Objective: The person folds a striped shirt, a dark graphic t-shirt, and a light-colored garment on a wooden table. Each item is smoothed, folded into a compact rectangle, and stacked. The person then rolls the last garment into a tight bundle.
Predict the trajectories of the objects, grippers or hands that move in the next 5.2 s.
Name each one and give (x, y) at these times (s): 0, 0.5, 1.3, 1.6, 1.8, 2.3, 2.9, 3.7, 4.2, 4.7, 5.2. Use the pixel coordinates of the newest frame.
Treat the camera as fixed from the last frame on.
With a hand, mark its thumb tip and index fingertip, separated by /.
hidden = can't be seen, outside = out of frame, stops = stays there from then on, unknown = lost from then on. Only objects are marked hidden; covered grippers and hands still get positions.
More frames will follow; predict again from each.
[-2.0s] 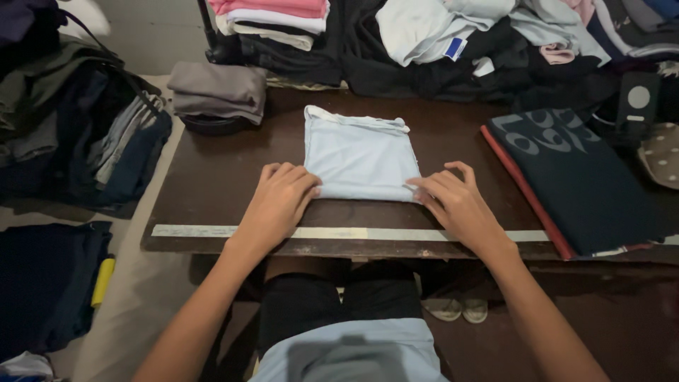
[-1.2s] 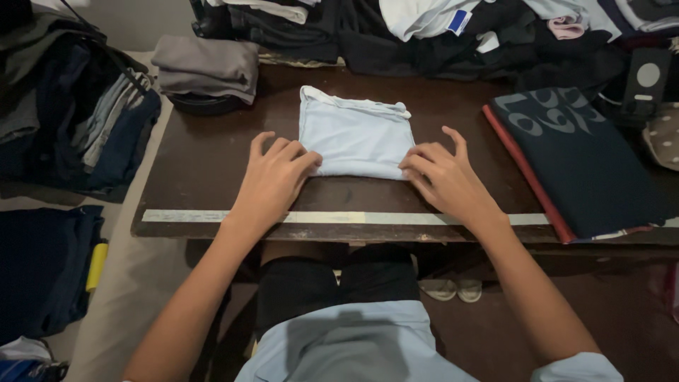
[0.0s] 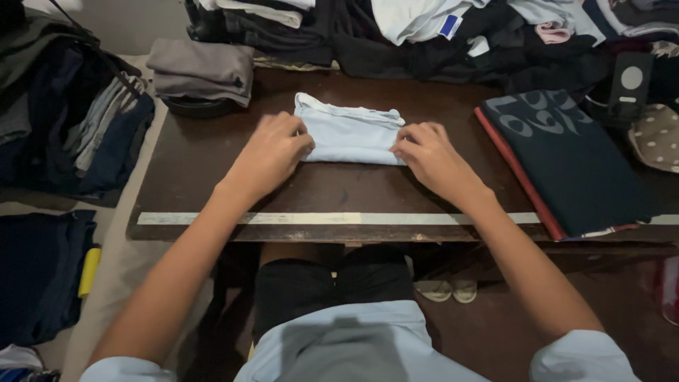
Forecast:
light blue garment: (349, 133) (350, 137) (348, 133) (346, 128) (345, 131) (349, 138) (341, 144) (347, 144) (339, 140) (345, 142) (347, 145)
left hand: (304, 151)/(310, 149) (317, 159)/(316, 146) (315, 145)/(317, 137) (318, 149)/(317, 138) (320, 149)/(314, 142) (316, 136)/(317, 133) (308, 134)/(322, 126) (339, 152)/(341, 124) (374, 159)/(361, 133) (376, 166)/(367, 140) (374, 174)/(364, 150)
right hand: (400, 158)/(394, 152) (391, 163)/(394, 156) (386, 146)/(382, 137) (381, 151)/(382, 139) (378, 146)/(379, 137) (378, 139)/(378, 134) (372, 147)/(373, 140) (375, 142)/(375, 139) (376, 147)/(376, 145) (390, 168)/(385, 151) (385, 170)/(386, 158)

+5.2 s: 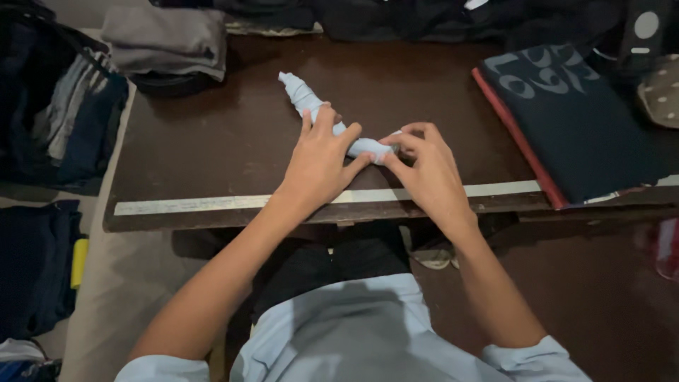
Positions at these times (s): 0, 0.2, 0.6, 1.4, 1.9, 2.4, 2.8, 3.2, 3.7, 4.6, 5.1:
light blue garment: (339, 129) (339, 131) (341, 134) (345, 139) (346, 142) (349, 147) (348, 149) (349, 149) (342, 140) (348, 146) (346, 150)
left hand: (371, 159)/(359, 133) (372, 162)/(358, 133) (374, 172)/(357, 129) (372, 177)/(359, 144) (364, 182)/(352, 131) (358, 184)/(361, 106) (357, 177)/(361, 109) (355, 172)/(356, 104) (350, 163)/(333, 98) (341, 182)/(329, 105) (335, 141)/(338, 121)
right hand: (383, 155)/(383, 141) (378, 156)/(384, 145) (377, 164)/(381, 138) (378, 169)/(386, 139) (358, 168)/(361, 142) (367, 166)/(350, 147) (363, 163)/(358, 83) (361, 160)/(340, 102) (354, 152)/(357, 119) (350, 176)/(359, 118) (349, 182)/(352, 145)

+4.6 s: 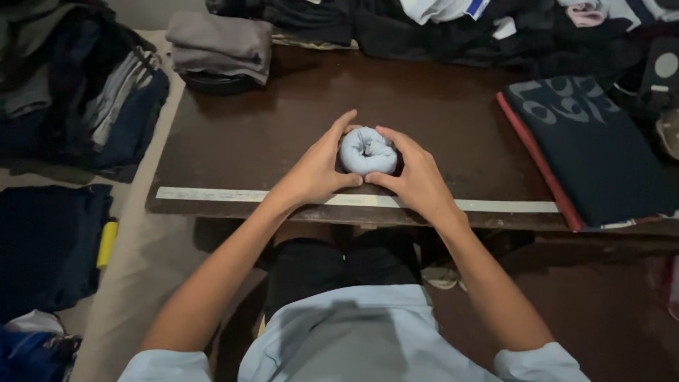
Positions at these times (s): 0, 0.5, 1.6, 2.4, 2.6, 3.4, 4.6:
light blue garment: (367, 152) (365, 155) (363, 150) (359, 157) (364, 158) (365, 172) (378, 180)
left hand: (358, 186)/(353, 114) (356, 146)/(359, 129) (357, 143)/(360, 122) (346, 187)/(361, 135) (356, 188)/(364, 134) (378, 187)/(372, 139) (389, 207)/(390, 151)
right hand: (368, 180)/(380, 127) (366, 185)/(372, 151) (372, 179)/(367, 142) (379, 175)/(372, 142) (384, 175)/(376, 146) (378, 174)/(379, 154) (380, 178)/(389, 152)

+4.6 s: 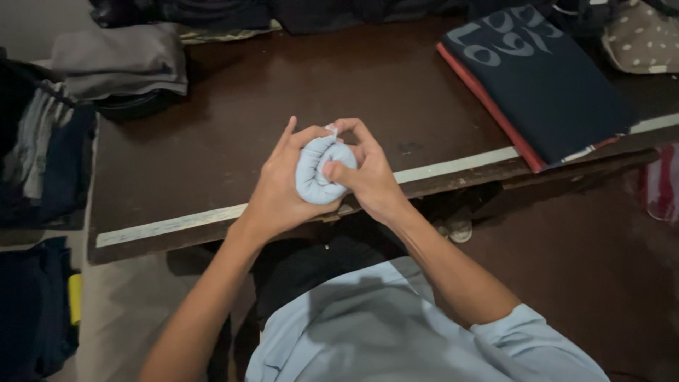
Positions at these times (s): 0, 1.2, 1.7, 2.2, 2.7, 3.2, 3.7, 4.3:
light blue garment: (324, 169) (334, 174) (338, 172) (361, 166) (470, 196) (484, 224) (472, 232) (469, 239)
wooden desk drawer: hidden hidden hidden hidden (600, 179) (600, 179) (589, 186) (597, 231)
left hand: (342, 195)/(327, 135) (346, 218)/(349, 141) (355, 215)/(333, 130) (366, 192)/(363, 123) (465, 218)/(486, 171) (472, 243)/(509, 200) (455, 250)/(495, 212) (452, 261)/(492, 216)
right hand: (324, 167)/(330, 133) (364, 192)/(356, 147) (369, 185)/(366, 150) (375, 178)/(375, 143) (469, 214)/(485, 184) (529, 220)/(501, 217) (533, 219)/(492, 210) (565, 304)/(524, 286)

